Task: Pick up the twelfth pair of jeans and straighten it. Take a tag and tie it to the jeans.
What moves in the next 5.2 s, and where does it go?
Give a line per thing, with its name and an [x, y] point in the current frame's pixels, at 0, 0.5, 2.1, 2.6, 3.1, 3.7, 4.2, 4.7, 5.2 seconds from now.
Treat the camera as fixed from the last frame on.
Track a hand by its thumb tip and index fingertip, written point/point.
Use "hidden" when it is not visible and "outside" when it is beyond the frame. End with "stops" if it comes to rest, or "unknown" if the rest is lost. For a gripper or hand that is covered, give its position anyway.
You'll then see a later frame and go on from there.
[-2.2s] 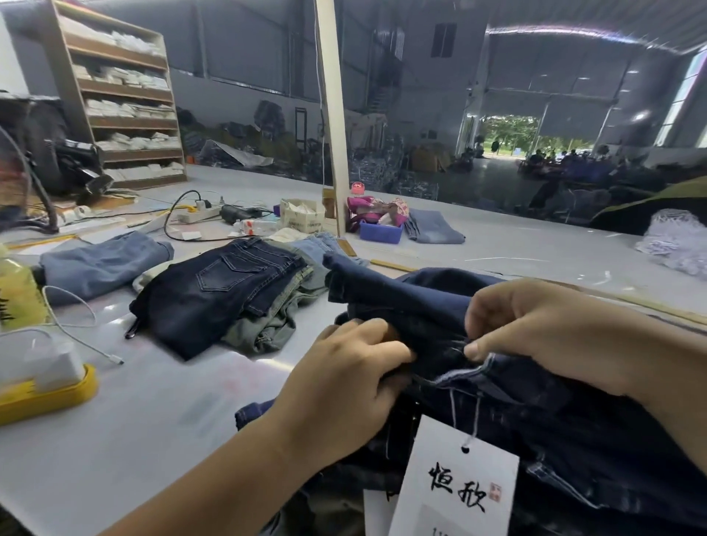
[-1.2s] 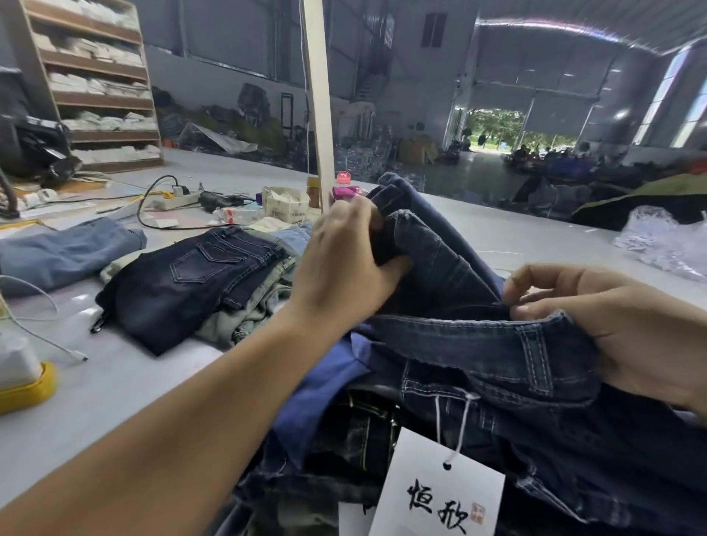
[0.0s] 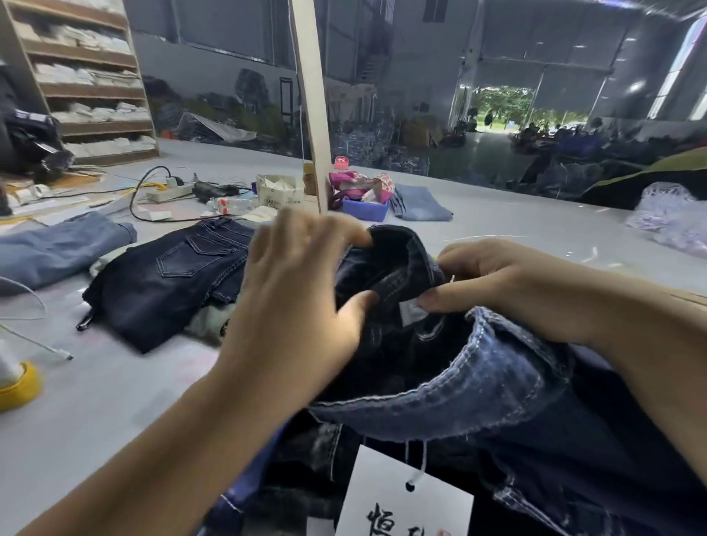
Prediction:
dark blue jeans: [508, 392] [520, 399] [500, 431] [496, 414] [493, 400] stops
light blue sticker backing strip: hidden hidden hidden [466, 300] [482, 305] [500, 311] [503, 331] [504, 328] [504, 341]
left hand: [370, 288]/[360, 252] [409, 323]/[423, 314] [364, 344]/[336, 289] unknown
right hand: [411, 306]/[411, 309] [410, 306]/[422, 317] [381, 290]/[419, 319] unknown

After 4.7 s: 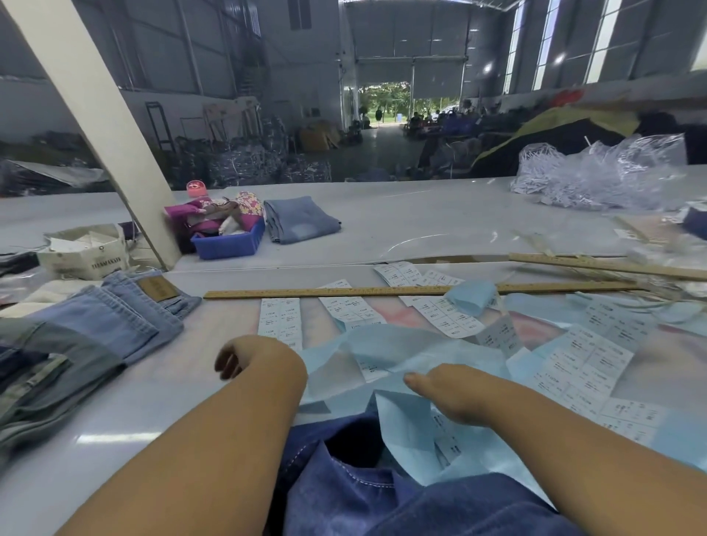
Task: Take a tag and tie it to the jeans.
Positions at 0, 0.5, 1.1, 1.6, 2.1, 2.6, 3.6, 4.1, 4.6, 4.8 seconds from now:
light blue sticker backing strip: [403, 409] [411, 426] [407, 419] [401, 419] [411, 421] [408, 432] [412, 439] [409, 442] stops
left hand: [265, 381]/[256, 367] [366, 435]/[372, 392] [361, 401]/[382, 396] [361, 398]/[361, 388] [400, 431]/[399, 392] [381, 411]/[396, 397] [396, 448]/[400, 401] [395, 447]/[400, 401] [395, 443]/[399, 403] [396, 436]/[398, 403]
right hand: [413, 373]/[412, 370] [452, 411]/[453, 408] [435, 437]/[437, 405] [434, 431]/[432, 419] [430, 460]/[434, 424] [428, 456]/[435, 425] [427, 436]/[449, 432] [426, 437]/[434, 422] [429, 430]/[438, 423] [416, 445]/[430, 420]

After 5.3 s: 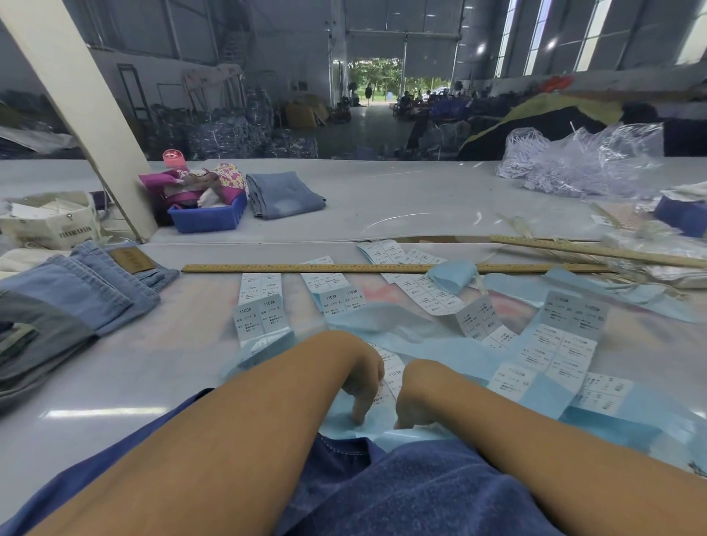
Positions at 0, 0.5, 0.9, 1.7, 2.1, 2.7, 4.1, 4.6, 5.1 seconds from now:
light blue sticker backing strip: [381, 411] [386, 409] [388, 403] [387, 378] [386, 378] [404, 371] [399, 377] [400, 376] [402, 384]
small white size sticker: hidden hidden [412, 399] [412, 361] [394, 343] [407, 307] hidden [409, 338] [409, 344]
left hand: [361, 419]/[378, 379] [361, 403]/[374, 375] [386, 374]/[379, 356] [387, 320]/[391, 322] [341, 270]/[341, 267] [415, 327]/[406, 302] [411, 334]/[404, 344] [401, 323]/[403, 333] [411, 336]/[402, 350]
right hand: [397, 419]/[410, 397] [414, 397]/[420, 392] [397, 377]/[405, 374] [386, 338]/[390, 348] [405, 374]/[399, 370] [418, 341]/[403, 336] [415, 363]/[391, 360] stops

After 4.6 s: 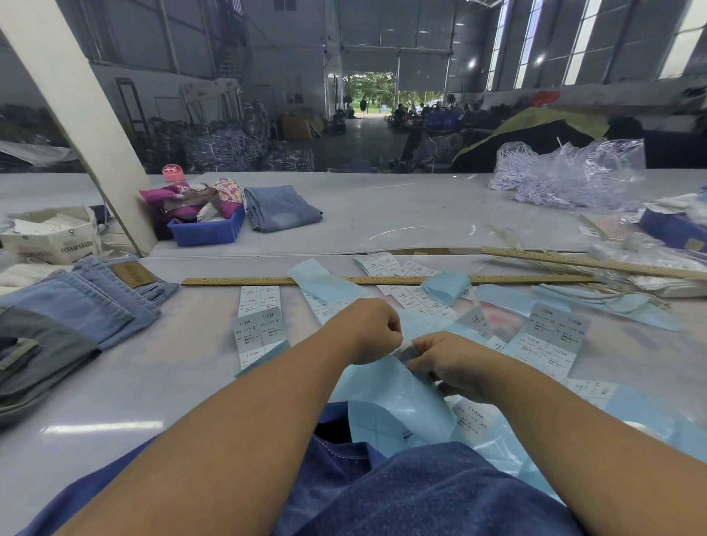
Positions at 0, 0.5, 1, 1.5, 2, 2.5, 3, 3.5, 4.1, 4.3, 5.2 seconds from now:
light blue sticker backing strip: [392, 387] [394, 394] [391, 389] [390, 382] [554, 410] stops
small white size sticker: [403, 349] [403, 355] [402, 342] [386, 327] [458, 263] outside outside [706, 498] [701, 525] [693, 517] hidden
white paper hang tag: hidden hidden hidden hidden hidden [680, 514] [680, 514] [680, 514] [680, 514] [680, 514] [696, 507]
left hand: [395, 335]/[398, 344] [405, 347]/[396, 362] [390, 341]/[391, 346] [373, 318]/[376, 325] [444, 229]/[437, 239] outside outside outside outside outside outside/[660, 503]
right hand: [414, 377]/[392, 369] [410, 376]/[390, 372] [405, 365]/[398, 368] [420, 373]/[418, 378] [456, 319]/[455, 318] outside outside outside [703, 523]/outside [694, 509]/outside outside

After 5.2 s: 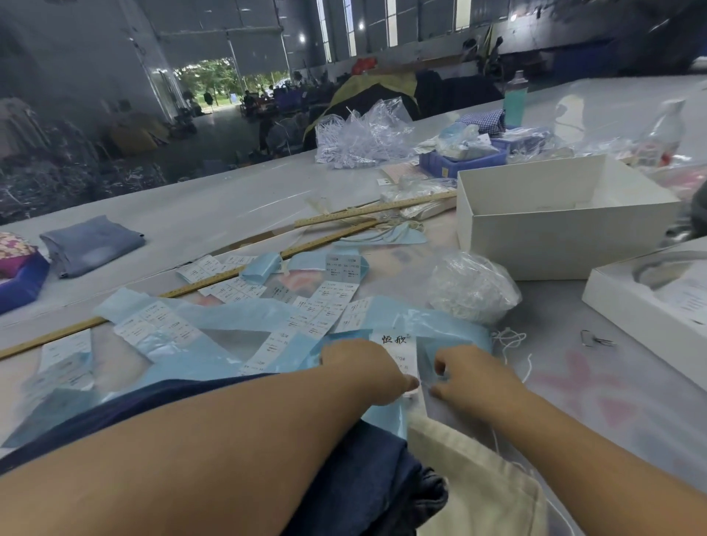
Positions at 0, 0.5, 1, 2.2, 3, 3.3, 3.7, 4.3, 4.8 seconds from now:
white paper hang tag: [402, 362] [404, 366] [402, 353] [401, 263] hidden hidden hidden hidden hidden
white tag string: [495, 425] [424, 370] [448, 376] hidden hidden hidden hidden hidden hidden
left hand: [415, 379]/[373, 371] [401, 373]/[377, 360] [385, 362]/[382, 365] [387, 241]/[394, 226] unknown
right hand: [430, 382]/[441, 378] [436, 365]/[426, 362] [448, 333]/[443, 343] [453, 260]/[420, 315] unknown

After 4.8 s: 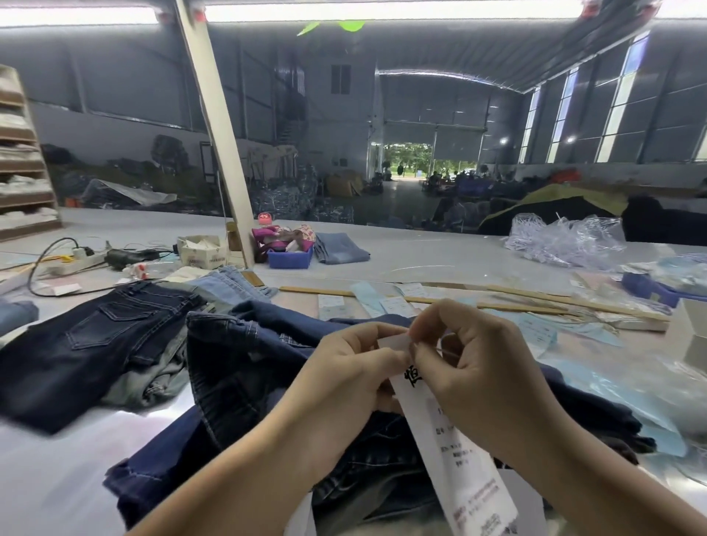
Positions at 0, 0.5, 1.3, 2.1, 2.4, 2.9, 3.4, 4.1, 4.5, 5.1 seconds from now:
dark blue jeans: [293, 359] [293, 359] [293, 359] [293, 359] [293, 359] [293, 359] [293, 359] [330, 384] [305, 390] [279, 384]
small white size sticker: [451, 442] [447, 443] [466, 457] [468, 458] [472, 452] [434, 463] hidden hidden hidden [418, 455]
white paper hang tag: [451, 442] [444, 445] [464, 457] [466, 462] [467, 452] [429, 457] [451, 458] [452, 449] [442, 442] [411, 454]
white tag string: [439, 348] [419, 353] [444, 363] [411, 361] [416, 350] [409, 353] [401, 333] [360, 343] [355, 339] [301, 358]
left hand: [405, 358]/[426, 344] [365, 361]/[422, 358] [422, 351]/[426, 365] [408, 357]/[417, 364] [390, 365]/[421, 361] [416, 364]/[422, 369] [380, 311]/[396, 323] [293, 361]/[306, 334] [237, 384]/[254, 384] [274, 337]/[279, 347]
right hand: [410, 344]/[407, 350] [410, 350]/[419, 353] [415, 360]/[423, 357] [407, 354]/[421, 374] [410, 350]/[417, 370] [401, 356]/[413, 378] [391, 335]/[403, 355] [362, 341]/[364, 366] [356, 334]/[362, 358] [304, 358]/[318, 378]

